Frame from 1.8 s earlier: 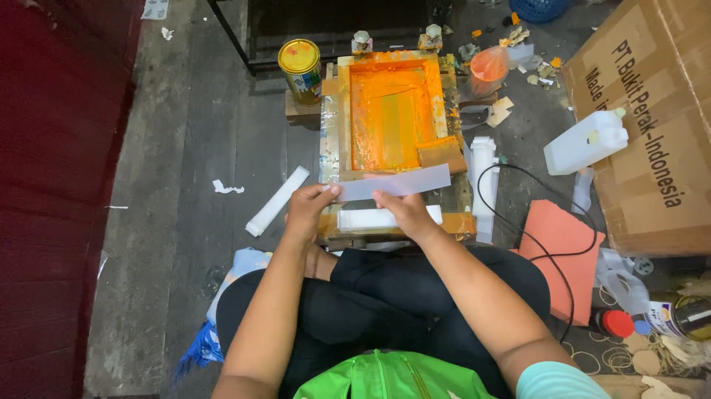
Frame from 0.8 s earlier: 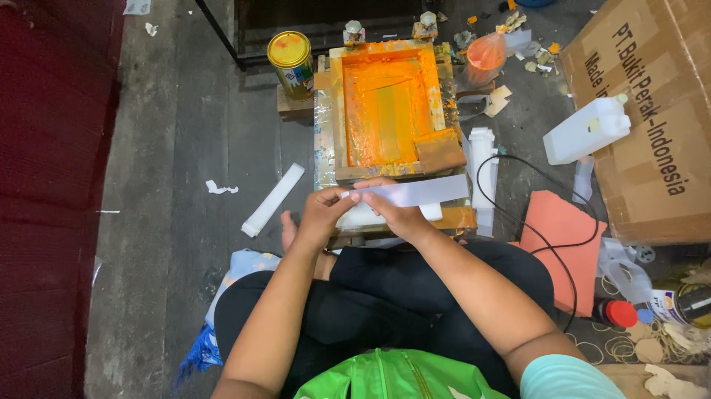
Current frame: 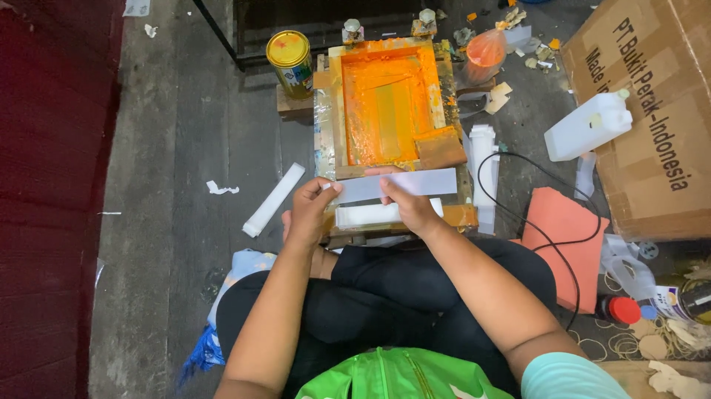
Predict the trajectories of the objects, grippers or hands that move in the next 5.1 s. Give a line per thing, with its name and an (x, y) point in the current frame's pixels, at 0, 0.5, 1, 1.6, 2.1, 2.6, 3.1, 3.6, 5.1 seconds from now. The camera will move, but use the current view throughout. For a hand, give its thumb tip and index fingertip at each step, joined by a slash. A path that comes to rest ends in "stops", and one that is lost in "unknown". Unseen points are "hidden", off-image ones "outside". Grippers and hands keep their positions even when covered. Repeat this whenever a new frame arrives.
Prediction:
translucent white plastic strip: (394, 185) (379, 183) (361, 178) (350, 173) (340, 169) (327, 187) (327, 189) (330, 189) (364, 161)
left hand: (342, 185)/(337, 192) (325, 178)/(325, 183) (312, 176)/(310, 183) (300, 172)/(300, 181) (285, 167)/(295, 160) (347, 184)/(350, 164) (363, 189)/(361, 172) (356, 186)/(353, 172) (308, 174)/(311, 168)
right hand: (383, 179)/(368, 171) (387, 177)/(369, 169) (396, 170)/(378, 163) (399, 165)/(387, 156) (397, 167)/(388, 156) (374, 188)/(365, 175) (363, 198)/(359, 185) (376, 191)/(373, 179) (427, 158)/(417, 153)

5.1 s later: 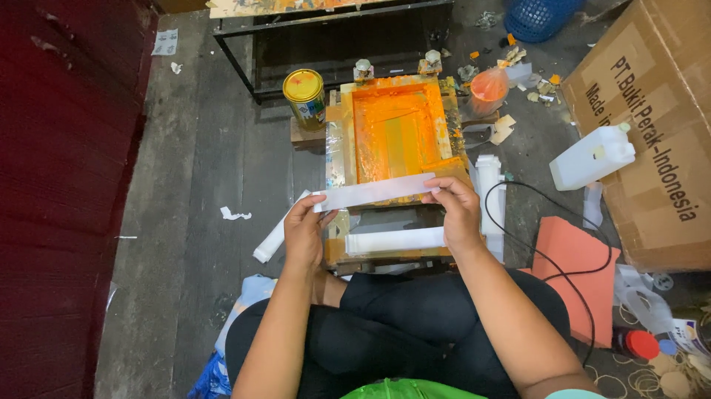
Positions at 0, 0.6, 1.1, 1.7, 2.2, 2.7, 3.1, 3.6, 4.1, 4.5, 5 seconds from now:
translucent white plastic strip: (374, 192) (378, 193) (387, 195) (406, 213) (420, 218) (421, 221) (425, 218) (419, 217) (407, 212) (393, 207) (366, 202)
left hand: (320, 203)/(323, 197) (322, 204)/(325, 194) (332, 206)/(326, 192) (354, 217)/(349, 208) (368, 223)/(362, 214) (372, 226)/(365, 219) (371, 225)/(366, 218) (363, 222)/(359, 216) (350, 216)/(348, 208) (336, 211)/(334, 202) (314, 204)/(305, 191)
right hand: (436, 189)/(426, 184) (424, 191)/(426, 182) (421, 196)/(419, 173) (384, 219)/(377, 210) (378, 224)/(372, 205) (378, 222)/(368, 209) (383, 221)/(373, 209) (386, 219)/(376, 204) (394, 211)/(384, 197) (400, 207)/(390, 194) (407, 201)/(398, 187)

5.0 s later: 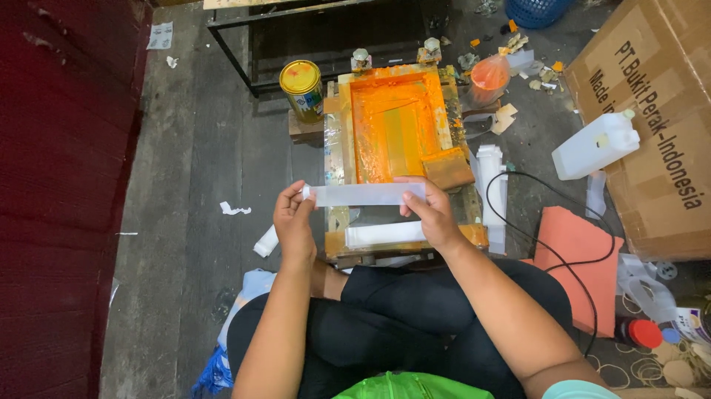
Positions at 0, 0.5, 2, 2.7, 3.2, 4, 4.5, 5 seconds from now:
translucent white plastic strip: (364, 195) (359, 190) (329, 214) (356, 199) (370, 193) (281, 210) (285, 216) (286, 219)
left hand: (312, 198)/(303, 184) (308, 196)/(296, 181) (372, 215)/(362, 196) (337, 199)/(328, 190) (323, 203)/(318, 194) (255, 238)/(254, 231) (268, 243)/(259, 238) (277, 250)/(264, 238)
right hand: (406, 193)/(397, 180) (414, 189)/(405, 171) (378, 212)/(370, 200) (406, 193)/(396, 182) (415, 190)/(415, 168) (303, 191)/(295, 182) (305, 185)/(300, 178) (304, 203)/(295, 191)

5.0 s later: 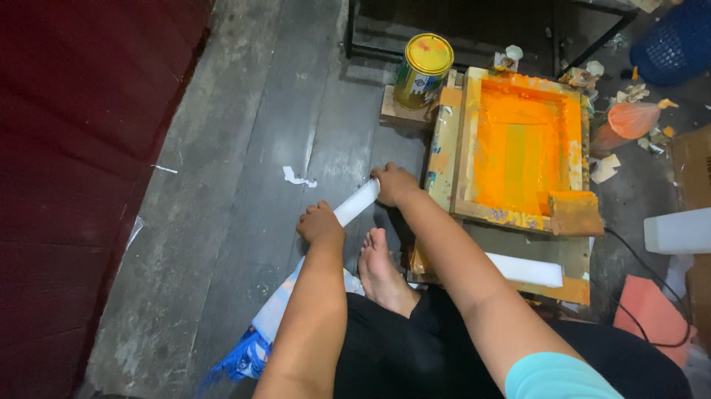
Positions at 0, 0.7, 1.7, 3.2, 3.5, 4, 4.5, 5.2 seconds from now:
translucent white plastic strip: (354, 204) (353, 203) (371, 213) stops
left hand: (333, 233)/(323, 217) (331, 230)/(324, 216) (366, 201)/(338, 186) (463, 274)/(458, 243) (464, 274)/(457, 245) (463, 271)/(460, 244) (462, 268)/(460, 241) (462, 266)/(458, 239)
right hand: (382, 193)/(372, 176) (381, 192)/(373, 175) (498, 249)/(490, 229) (524, 274)/(519, 250) (526, 272)/(521, 256) (527, 269)/(519, 251) stops

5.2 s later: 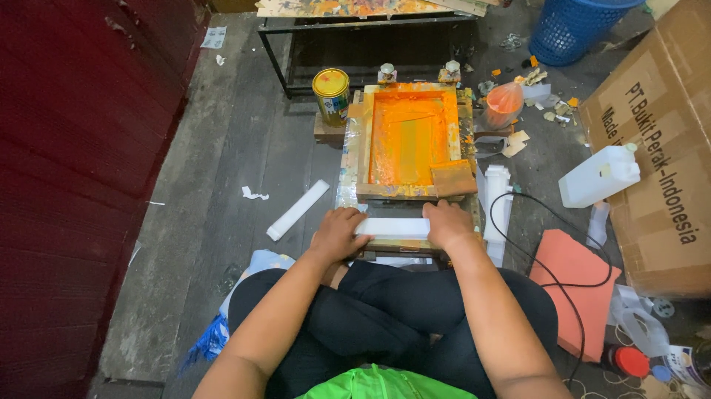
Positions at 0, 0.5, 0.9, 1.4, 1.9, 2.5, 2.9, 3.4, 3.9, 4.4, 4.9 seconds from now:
translucent white plastic strip: (392, 226) (393, 227) (394, 227) (393, 206) (390, 185) (395, 188) (414, 206) (420, 210) (422, 219) (418, 217) (426, 216)
left hand: (370, 237)/(366, 216) (372, 239)/(367, 218) (373, 237)/(367, 217) (367, 218)/(359, 193) (345, 184)/(346, 172) (339, 183)/(347, 181) (357, 190)/(362, 195) (374, 198)/(377, 212) (386, 206)/(387, 218) (383, 207)/(384, 217) (374, 205)/(370, 212)
right hand: (433, 232)/(428, 218) (433, 233)/(428, 221) (437, 230)/(430, 222) (430, 218)/(422, 196) (424, 189)/(423, 172) (429, 196)/(444, 155) (395, 204)/(405, 170) (391, 203)/(390, 178) (386, 208)/(379, 185) (391, 204)/(381, 183) (395, 201)/(386, 180)

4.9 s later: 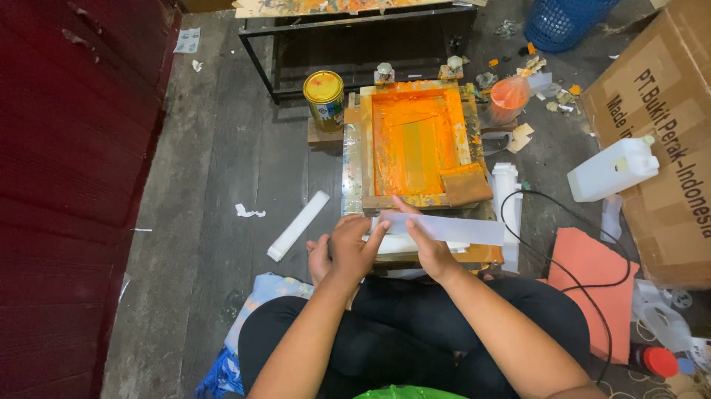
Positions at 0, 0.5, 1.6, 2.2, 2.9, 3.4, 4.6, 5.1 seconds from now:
translucent white plastic strip: (440, 227) (429, 225) (403, 211) (388, 202) (378, 203) (374, 204) (368, 221) (367, 220)
left hand: (386, 223)/(381, 230) (373, 217)/(363, 233) (352, 205)/(349, 212) (336, 199)/(330, 192) (325, 196)/(319, 190) (315, 195)/(319, 184) (395, 224)/(398, 204) (392, 219)/(398, 204)
right hand: (411, 219)/(397, 194) (409, 219)/(396, 194) (418, 213)/(403, 190) (420, 212)/(402, 195) (425, 205)/(421, 194) (427, 205)/(422, 196) (399, 227)/(397, 217) (401, 224)/(400, 215)

